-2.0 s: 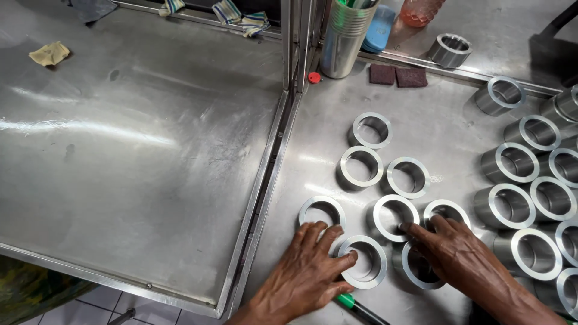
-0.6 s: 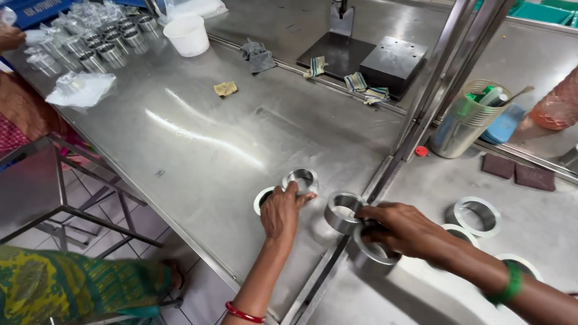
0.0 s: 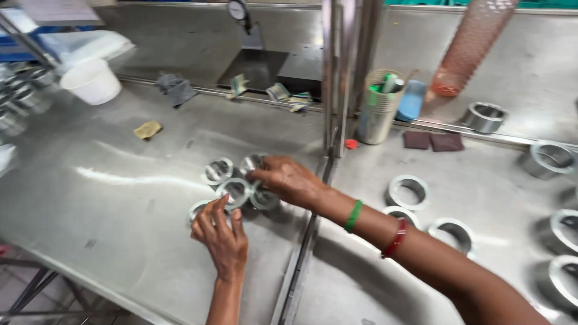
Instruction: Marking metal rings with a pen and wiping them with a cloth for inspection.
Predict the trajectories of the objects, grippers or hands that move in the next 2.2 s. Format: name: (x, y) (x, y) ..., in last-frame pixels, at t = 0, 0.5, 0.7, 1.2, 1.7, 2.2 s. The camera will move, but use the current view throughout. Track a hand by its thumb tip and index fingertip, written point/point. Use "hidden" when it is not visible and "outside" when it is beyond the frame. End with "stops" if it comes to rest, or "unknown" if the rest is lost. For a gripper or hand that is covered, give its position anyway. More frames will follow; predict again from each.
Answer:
steel ring: (264, 195) (272, 184) stops
steel ring: (407, 193) (409, 192) (410, 191) (403, 219) (308, 193) (285, 193)
steel ring: (399, 218) (405, 229) (406, 253) (252, 256) (239, 213) (239, 211)
steel ring: (451, 237) (453, 247) (454, 246) (418, 271) (313, 231) (263, 229)
left hand: (240, 210)/(229, 197) (412, 255)/(409, 238) (412, 268)/(405, 256) (267, 259)/(260, 253) (260, 227)/(251, 221) (238, 215)/(238, 210)
right hand: (272, 187)/(257, 180) (446, 225)/(413, 197) (442, 224)/(405, 201) (416, 264)/(386, 246) (313, 223)/(297, 213) (270, 217)/(263, 201)

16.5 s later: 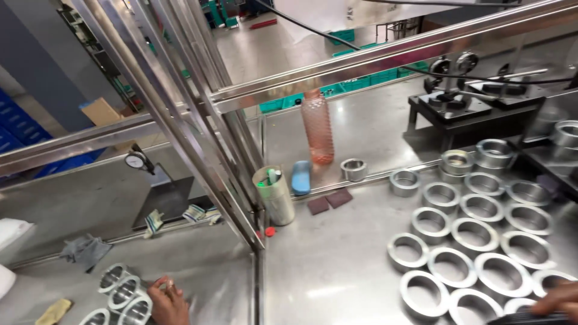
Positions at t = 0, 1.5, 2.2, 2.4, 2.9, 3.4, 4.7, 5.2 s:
left hand: (175, 280)/(172, 281) outside outside outside outside outside outside outside

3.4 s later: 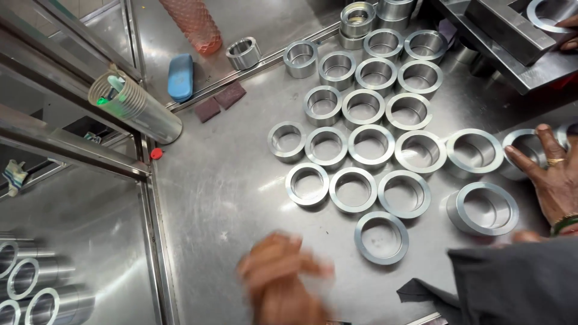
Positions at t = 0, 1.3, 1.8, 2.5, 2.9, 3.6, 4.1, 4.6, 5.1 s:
steel ring: (381, 238) outside (349, 301) (249, 246) (218, 242) stops
steel ring: (308, 185) (308, 185) (308, 185) (308, 185) (298, 188) (343, 288) outside (343, 299) (261, 267)
dark gray cloth: (510, 284) (379, 314) (378, 314) (435, 258) (417, 244) (367, 287) (370, 306) (377, 301) (488, 247)
left hand: (331, 282)/(306, 272) (327, 294)/(339, 264) (303, 247)/(342, 247) (272, 239)/(249, 221) (325, 211)/(311, 200) (304, 256)/(325, 263) (330, 261)/(340, 253) (307, 258)/(332, 246) (295, 263)/(274, 231)
right hand: (535, 168)/(516, 148) (379, 258)/(364, 271) (403, 234)/(372, 238) (465, 230)/(453, 240) (446, 232)/(432, 224) (356, 244)/(343, 238) (367, 255)/(354, 261) (368, 290)/(374, 275) outside/(479, 49)

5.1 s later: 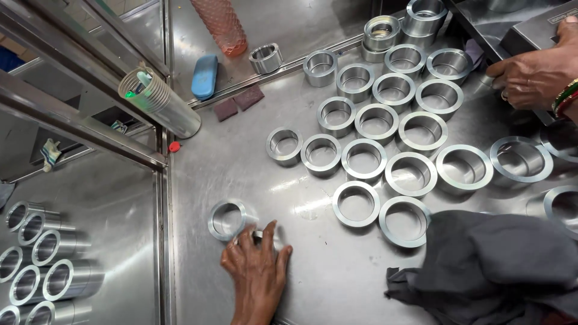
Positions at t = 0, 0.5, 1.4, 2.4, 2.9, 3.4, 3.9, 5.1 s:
steel ring: (263, 242) (236, 257) stops
steel ring: (356, 205) (337, 223) (358, 300) (277, 221) (237, 208) stops
steel ring: (477, 225) (477, 225) (477, 225) (477, 225) (376, 241) (332, 270) (356, 298) (324, 299)
dark gray cloth: (492, 269) (441, 264) (368, 305) (408, 282) (412, 282) (392, 254) (379, 315) hidden
left hand: (295, 253)/(279, 221) (367, 232)/(352, 231) (341, 253)/(351, 249) (306, 242)/(288, 233) (372, 267)/(377, 257) (340, 256)/(339, 268) (314, 256)/(336, 266) (295, 257)/(341, 253)
right hand: (546, 27)/(499, 71) (477, 216)/(446, 205) (381, 242)/(367, 261) (445, 221)/(457, 218) (378, 103)/(356, 87) (380, 107)/(359, 95) (368, 252)/(358, 266) unknown

